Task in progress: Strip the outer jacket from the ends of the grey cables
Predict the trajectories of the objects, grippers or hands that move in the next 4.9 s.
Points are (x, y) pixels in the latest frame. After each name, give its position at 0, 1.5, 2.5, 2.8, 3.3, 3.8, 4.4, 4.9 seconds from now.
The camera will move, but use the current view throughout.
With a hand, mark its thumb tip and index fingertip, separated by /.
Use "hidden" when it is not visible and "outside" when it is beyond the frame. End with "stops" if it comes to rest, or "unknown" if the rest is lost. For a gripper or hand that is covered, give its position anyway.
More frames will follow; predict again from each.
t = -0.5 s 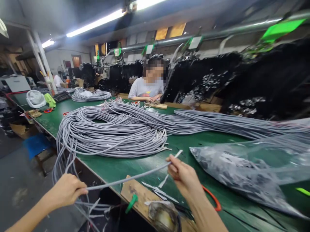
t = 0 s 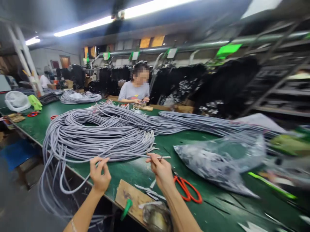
grey cable: (127, 158) (146, 150) (146, 153) (147, 154) (147, 155) (150, 155) (148, 152) (151, 155)
left hand: (105, 163)/(110, 159) (149, 152)/(154, 150) (151, 153)/(152, 153) (152, 154)/(153, 154) (152, 155)/(153, 154) (152, 156)/(154, 155) (149, 153)/(152, 152) (152, 156)/(155, 157)
right hand: (151, 152)/(148, 154) (156, 155)/(152, 160) (159, 156)/(156, 160) (159, 156)/(156, 160) (159, 157)/(156, 161) (158, 157)/(153, 161) stops

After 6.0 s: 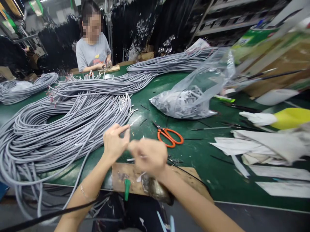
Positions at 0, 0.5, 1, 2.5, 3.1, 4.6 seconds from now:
grey cable: (125, 130) (130, 124) (134, 126) (128, 125) (125, 125) (125, 124)
left hand: (129, 129)/(132, 126) (132, 126)/(134, 121) (133, 129)/(137, 124) (134, 125)/(136, 125) (129, 123)/(133, 124) (128, 122)/(129, 125)
right hand: (134, 136)/(133, 143) (139, 126)/(136, 132) (139, 127)/(137, 134) (137, 127)/(136, 135) (132, 143)/(128, 149) (130, 143)/(131, 148)

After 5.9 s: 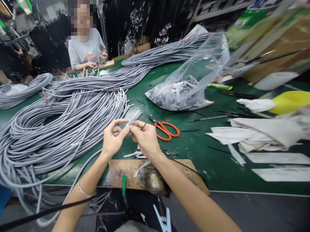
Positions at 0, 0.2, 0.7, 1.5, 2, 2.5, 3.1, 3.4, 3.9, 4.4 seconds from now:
grey cable: (124, 128) (122, 128) (119, 134) (110, 126) (115, 127) (121, 129) (119, 126) (126, 132) (126, 126) (120, 124)
thin black sleeve tube: hidden hidden hidden hidden hidden hidden hidden hidden (154, 127) (139, 138)
left hand: (131, 127)/(127, 123) (124, 120)/(125, 133) (116, 118)/(118, 129) (113, 125)/(114, 124) (118, 127)/(119, 127) (124, 130)/(125, 125) (125, 129)/(115, 130) (127, 132)/(111, 134) (131, 126)/(127, 125) (125, 127)/(122, 122)
right hand: (129, 125)/(128, 129) (127, 129)/(126, 131) (122, 129)/(125, 131) (128, 122)/(128, 125) (128, 126)/(127, 128) (129, 124)/(128, 131) (131, 124)/(140, 122) (127, 130)/(127, 114) (129, 125)/(139, 118) (127, 127)/(124, 122)

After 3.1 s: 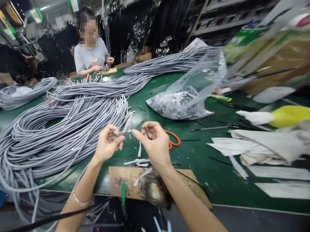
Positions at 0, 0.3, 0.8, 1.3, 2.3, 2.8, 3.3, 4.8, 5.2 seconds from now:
grey cable: (120, 133) (127, 138) (127, 133) (122, 131) (126, 136) (126, 136) (126, 137) (120, 134) (124, 135)
thin black sleeve tube: hidden hidden (155, 136) (140, 146) hidden hidden hidden (141, 147) hidden
left hand: (126, 136)/(117, 136) (128, 139)/(113, 140) (132, 133)/(128, 131) (126, 134)/(123, 129) (126, 136)/(131, 134) (127, 134)/(132, 139) (128, 135)/(132, 141) (127, 134)/(116, 140) (130, 136)/(114, 141)
right hand: (132, 131)/(142, 129) (128, 137)/(128, 121) (131, 132)/(140, 126) (128, 134)/(126, 129) (136, 132)/(138, 138) (137, 132)/(140, 138) (136, 133)/(138, 139) (129, 134)/(133, 133) (129, 130)/(131, 136)

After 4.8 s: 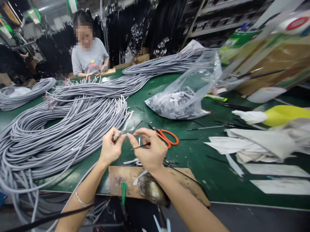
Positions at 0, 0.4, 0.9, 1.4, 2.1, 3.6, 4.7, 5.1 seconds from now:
grey cable: (120, 134) (123, 134) (122, 134) (124, 136) (121, 133) (129, 132) (126, 133) (122, 130)
thin black sleeve tube: (140, 146) hidden hidden hidden hidden hidden (151, 132) hidden
left hand: (127, 133)/(115, 140) (130, 135)/(113, 140) (130, 136)/(125, 136) (124, 139)/(123, 138) (120, 135)/(124, 129) (122, 137)/(131, 135) (129, 134)/(119, 132) (129, 133)/(126, 127)
right hand: (129, 134)/(132, 133) (128, 130)/(131, 136) (129, 132)/(124, 130) (148, 123)/(143, 124) (133, 132)/(135, 137) (135, 127)/(139, 133) (128, 131)/(133, 122) (133, 127)/(137, 130)

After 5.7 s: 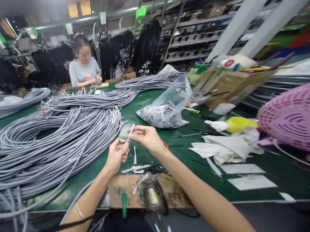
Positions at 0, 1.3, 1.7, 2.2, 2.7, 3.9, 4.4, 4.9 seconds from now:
grey cable: (126, 142) (127, 146) (126, 147) (126, 148) (134, 140) (142, 139) (128, 145) (128, 141)
left hand: (132, 141)/(125, 144) (123, 145)/(124, 155) (125, 148)/(120, 153) (123, 150)/(123, 150) (142, 132)/(143, 125) (147, 136)/(141, 143) (130, 131)/(133, 135) (131, 129)/(134, 136)
right hand: (126, 137)/(129, 132) (140, 132)/(143, 142) (138, 134)/(135, 136) (138, 133)/(136, 136) (140, 132)/(137, 140) (146, 129)/(140, 130) (128, 145)/(122, 146) (127, 152)/(132, 155)

